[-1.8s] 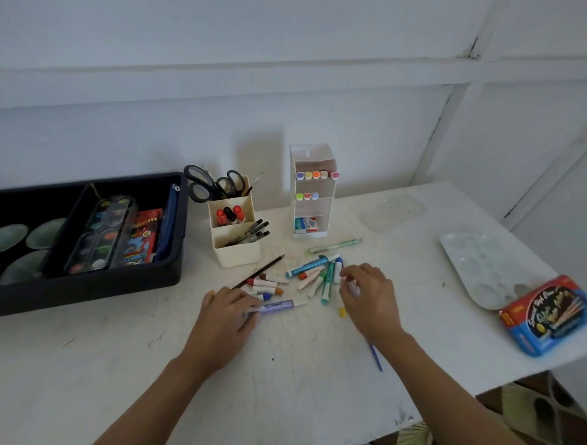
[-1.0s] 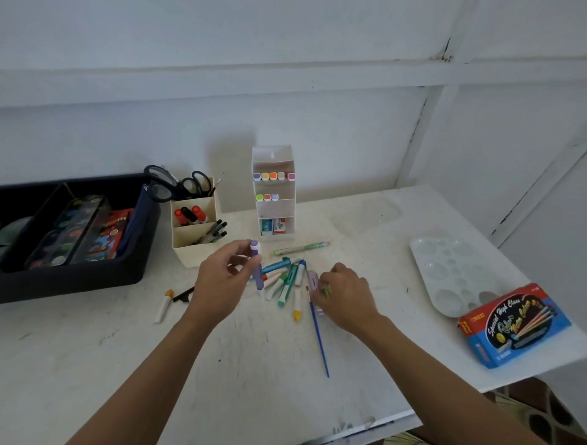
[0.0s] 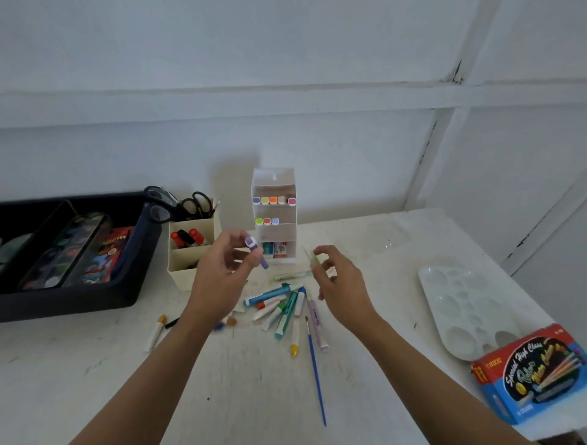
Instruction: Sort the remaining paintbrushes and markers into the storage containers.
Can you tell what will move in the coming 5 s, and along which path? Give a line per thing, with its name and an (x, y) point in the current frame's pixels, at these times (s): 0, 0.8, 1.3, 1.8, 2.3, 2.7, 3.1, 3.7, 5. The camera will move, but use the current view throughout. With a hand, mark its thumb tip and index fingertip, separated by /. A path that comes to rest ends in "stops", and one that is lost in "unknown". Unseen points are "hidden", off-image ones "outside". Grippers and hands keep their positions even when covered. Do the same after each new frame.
purple marker: (257, 252) (241, 228) (255, 229) (265, 229) (287, 247) (309, 221) (295, 228) (291, 225) (289, 220)
light green marker: (316, 262) (292, 228) (285, 224) (282, 220) stops
left hand: (258, 247)/(254, 244) (251, 228)/(241, 221) (256, 232)/(255, 220) (262, 235)/(266, 218) (280, 243)/(285, 227) (273, 224)/(272, 213) (280, 217)/(286, 209) (281, 216)/(286, 208) (269, 199)/(270, 190)
right hand: (311, 261)/(311, 253) (287, 230)/(288, 220) (276, 227)/(280, 216) (280, 229)/(281, 208) (288, 256)/(284, 249) (307, 227)/(306, 218) (295, 231)/(291, 218) (290, 228)/(291, 215) (295, 206)/(293, 194)

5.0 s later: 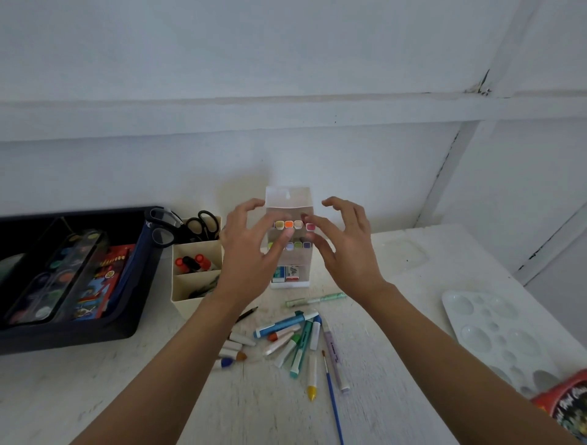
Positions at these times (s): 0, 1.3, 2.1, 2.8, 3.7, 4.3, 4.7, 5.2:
pale pink marker: (335, 355) (335, 355) (335, 339) (320, 274) (303, 260) (290, 262) (282, 263) (274, 265)
left hand: (287, 226)/(287, 215) (281, 244)/(275, 222) (281, 335)/(285, 319) (263, 219)/(262, 199) (279, 222)/(285, 207) stops
right hand: (313, 231)/(311, 218) (324, 246)/(328, 221) (339, 349)/(329, 332) (309, 275)/(311, 268) (306, 264)/(305, 251) (276, 267)/(275, 262) (280, 263)/(274, 263) (331, 285)/(318, 281)

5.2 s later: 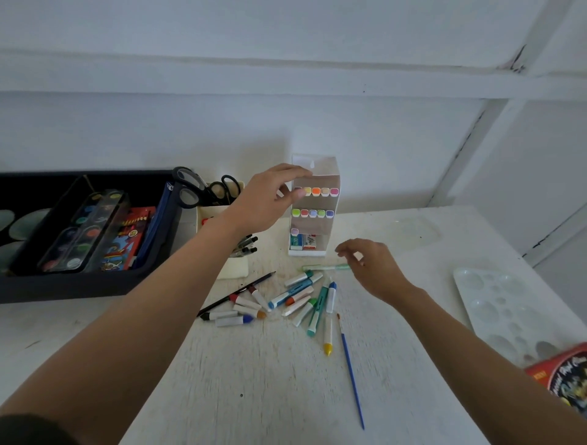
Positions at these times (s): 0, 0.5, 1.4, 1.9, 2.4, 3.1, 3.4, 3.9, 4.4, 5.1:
translucent green pen: (327, 267) (332, 267) (303, 297) (216, 316) (213, 311) (213, 293) (215, 281) (224, 301) (223, 295) (248, 295)
blue zipper pouch: (157, 225) (157, 225) (157, 225) (145, 225) (155, 217) (94, 218) (122, 308) (148, 329) (139, 334) (176, 315)
left hand: (303, 189)/(311, 175) (294, 199)/(310, 175) (221, 303)/(231, 297) (135, 256)/(128, 252) (148, 247)/(146, 248) (30, 218)/(47, 218) (41, 307)/(61, 306) (102, 345)/(116, 321) (197, 298)/(195, 288) (136, 297)/(128, 315)
right hand: (348, 254)/(336, 250) (344, 270)/(338, 265) (304, 287)/(297, 300) (204, 303)/(204, 299) (201, 296)/(206, 291) (209, 280)/(200, 284) (179, 277)/(191, 260) (199, 307)/(209, 275) (205, 295)/(202, 284) (227, 286)/(221, 286)

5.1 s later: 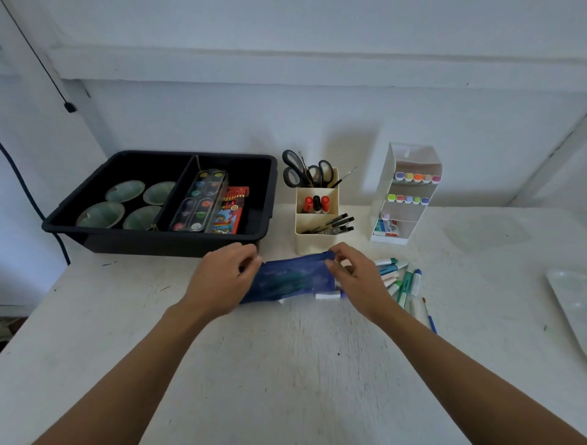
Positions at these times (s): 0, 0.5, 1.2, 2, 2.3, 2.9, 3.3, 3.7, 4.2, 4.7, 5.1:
translucent green pen: (346, 268) (325, 249) (275, 266) hidden hidden hidden hidden hidden hidden hidden hidden
blue zipper pouch: (282, 278) (279, 279) (267, 280) (266, 279) (272, 276) (272, 278) (274, 273) (280, 270) (234, 230) (234, 199) (247, 209)
left hand: (257, 257)/(252, 271) (251, 269)/(248, 280) (249, 262)/(246, 273) (247, 262)/(246, 270) (231, 267)/(240, 262) (240, 278)/(242, 276) (236, 276)/(236, 273) (267, 287)/(274, 265) (221, 239)/(224, 227) (236, 192)/(221, 199) (253, 198)/(239, 196)
right hand: (329, 257)/(324, 257) (316, 249)/(312, 237) (276, 265)/(264, 262) (269, 269)/(264, 257) (243, 267)/(248, 266) (268, 264)/(274, 267) (336, 248)/(339, 250) (323, 238)/(323, 241) (281, 219)/(280, 194) (296, 250)/(291, 248) (327, 260)/(321, 257)

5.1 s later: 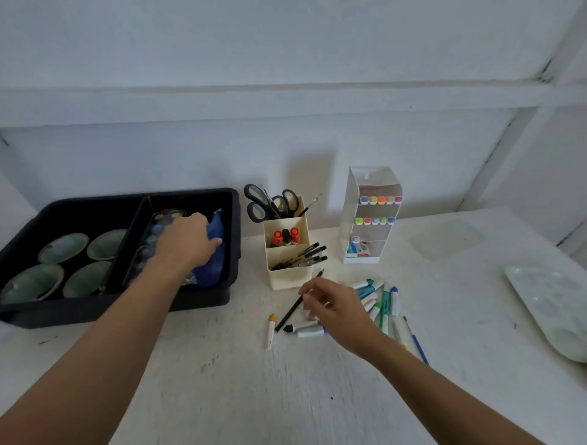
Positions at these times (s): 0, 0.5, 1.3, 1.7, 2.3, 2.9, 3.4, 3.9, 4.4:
blue zipper pouch: (212, 250) (223, 223) (220, 239) stops
blue paintbrush: (418, 345) (418, 345) (439, 379) (412, 327) (319, 176) (306, 207) stops
white paint palette: (551, 307) (551, 307) (551, 307) (551, 307) (551, 307) (551, 307) (551, 307) (551, 307) outside
left hand: (218, 238)/(201, 237) (226, 234)/(224, 237) (319, 309)/(321, 295) (291, 280)/(288, 262) (275, 275)/(284, 260) (280, 278)/(286, 263) (279, 283)/(285, 263) (365, 291)/(369, 298) (403, 304)/(409, 310)
right hand: (305, 296)/(299, 293) (313, 293)/(307, 293) (412, 325)/(413, 327) (391, 283)/(385, 272) (339, 161)/(331, 164) (314, 192)/(311, 196) (315, 211)/(311, 192) (409, 261)/(406, 261) (507, 309)/(521, 293)

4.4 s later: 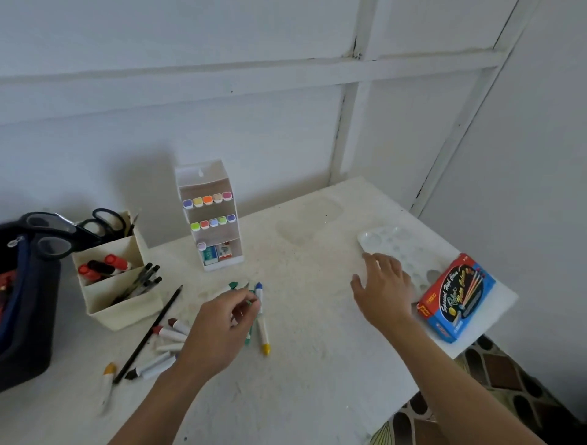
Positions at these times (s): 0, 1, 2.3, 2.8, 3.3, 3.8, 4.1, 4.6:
white paint palette: (404, 258) (329, 279) stops
red and blue coloring box: (456, 297) (456, 297) (372, 264) (355, 258) (338, 271) (330, 284) (324, 288) (324, 288)
clear plastic tray: (309, 219) (309, 219) (309, 219) (310, 217) (305, 198) (201, 302) (126, 375) outside
left hand: (256, 304)/(260, 310) (299, 288)/(302, 278) (300, 245)/(301, 237) (305, 231)/(294, 211) (286, 225)/(301, 206) (178, 330)/(175, 317) (93, 409)/(80, 397) outside/(18, 432)
right hand: (356, 275)/(366, 256) (367, 262)/(362, 258) (350, 257)/(360, 232) (335, 249)/(344, 226) (319, 269)/(322, 237) (268, 290)/(269, 273) (224, 303)/(218, 296) (165, 349)/(161, 331)

